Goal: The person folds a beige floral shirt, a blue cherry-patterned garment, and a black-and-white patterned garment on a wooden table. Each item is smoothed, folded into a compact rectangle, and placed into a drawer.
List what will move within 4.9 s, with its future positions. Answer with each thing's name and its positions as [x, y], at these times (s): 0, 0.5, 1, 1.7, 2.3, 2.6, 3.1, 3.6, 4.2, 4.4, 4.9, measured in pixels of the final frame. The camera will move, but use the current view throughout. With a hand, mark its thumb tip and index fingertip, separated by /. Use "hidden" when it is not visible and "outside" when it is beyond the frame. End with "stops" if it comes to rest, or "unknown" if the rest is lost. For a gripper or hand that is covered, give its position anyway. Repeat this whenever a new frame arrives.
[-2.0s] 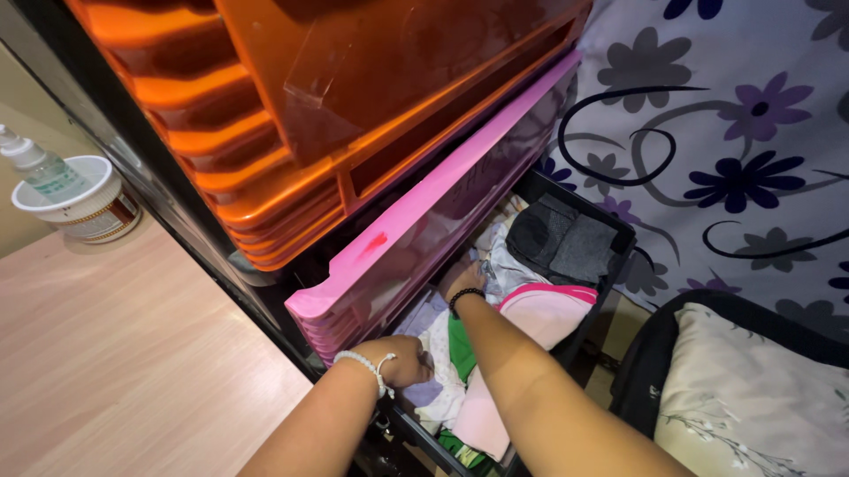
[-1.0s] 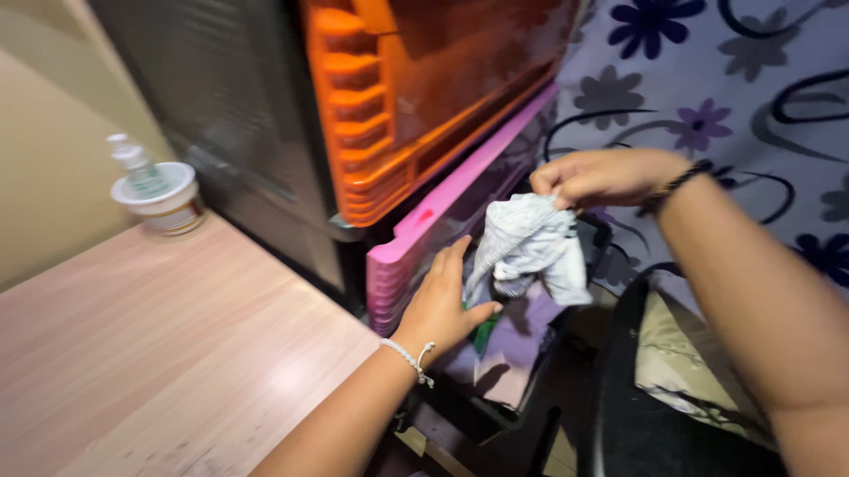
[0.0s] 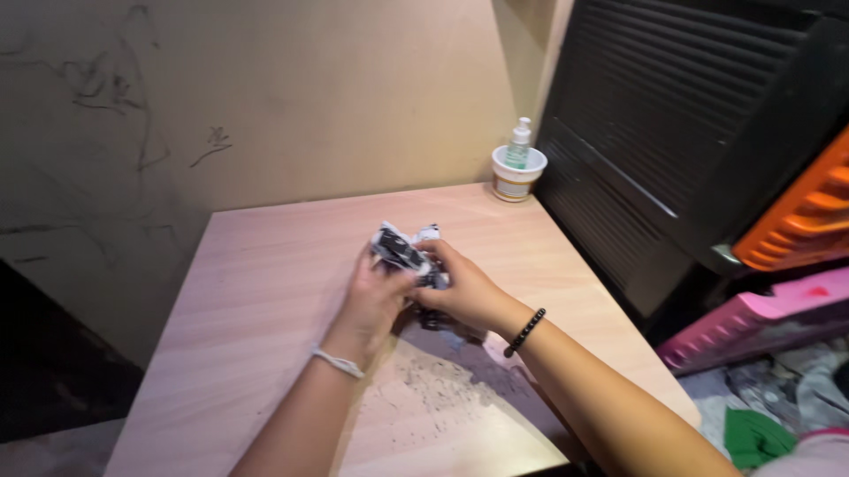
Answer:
black-and-white newspaper-print shorts: [415, 265] [430, 282] [394, 228] [391, 308] [399, 323] stops
left hand: [412, 273]/[388, 232] [377, 287]/[382, 267] [268, 134]/[275, 116] [280, 407]/[273, 394] [336, 330]/[309, 293] [334, 250]/[329, 243] [362, 251]/[356, 250] [361, 240]/[357, 238] [373, 253]/[364, 243] [380, 239]/[364, 225] [364, 234]/[360, 215]
right hand: [414, 291]/[418, 250] [488, 249]/[468, 235] [512, 112]/[509, 104] [531, 342]/[524, 333] [469, 299]/[467, 266] [428, 243]/[436, 226] [410, 235]/[408, 230] [418, 240]/[401, 216] [410, 239]/[415, 231] [409, 241]/[414, 234] [402, 235]/[404, 233]

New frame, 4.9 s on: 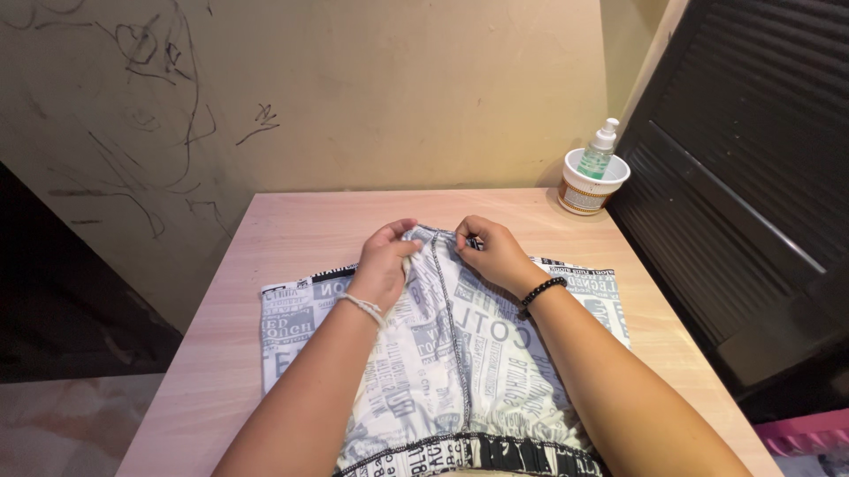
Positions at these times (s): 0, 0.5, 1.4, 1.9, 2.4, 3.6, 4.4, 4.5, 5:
black-and-white newspaper-print shorts: [444, 350] [448, 351] [434, 319] [437, 317] [443, 310] [421, 275] [449, 294] [456, 299] [451, 289]
left hand: [419, 243]/[416, 222] [414, 235]/[412, 216] [453, 313]/[443, 316] [428, 292]/[440, 300] [400, 245]/[434, 249] [360, 238]/[367, 243] [374, 268]/[378, 251] [419, 288]/[419, 267] [385, 261]/[383, 264]
right hand: [461, 250]/[464, 248] [472, 240]/[462, 224] [469, 336]/[481, 319] [487, 287]/[502, 272] [490, 291]/[504, 245] [504, 270]/[491, 265] [555, 263]/[537, 237] [513, 280]/[501, 241] [571, 234]/[559, 241]

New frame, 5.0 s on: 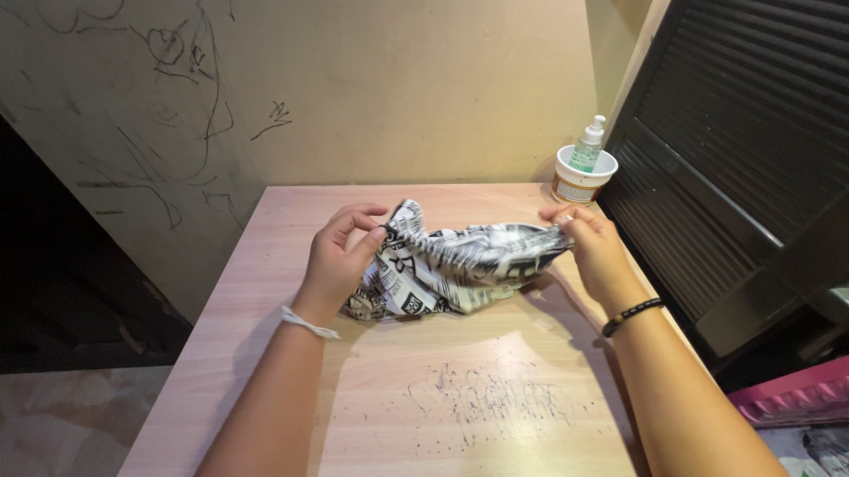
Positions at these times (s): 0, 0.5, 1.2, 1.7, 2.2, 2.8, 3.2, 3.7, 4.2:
black-and-white newspaper-print shorts: [448, 265] [455, 322] [459, 322] [445, 298] [442, 319] [437, 318] [471, 292] [459, 307] [492, 261]
left hand: [388, 237]/[386, 240] [450, 287]/[449, 254] [444, 277]/[438, 275] [334, 224]/[339, 224] [437, 278]/[433, 260] [417, 253]/[404, 257] [381, 244]/[370, 246] [386, 249]/[390, 251] [460, 231]/[451, 196]
right hand: [561, 218]/[550, 225] [479, 287]/[486, 277] [497, 255]/[500, 253] [536, 224]/[531, 218] [483, 273]/[488, 260] [475, 295]/[477, 262] [580, 211]/[582, 205] [456, 300]/[465, 280] [471, 167]/[464, 153]

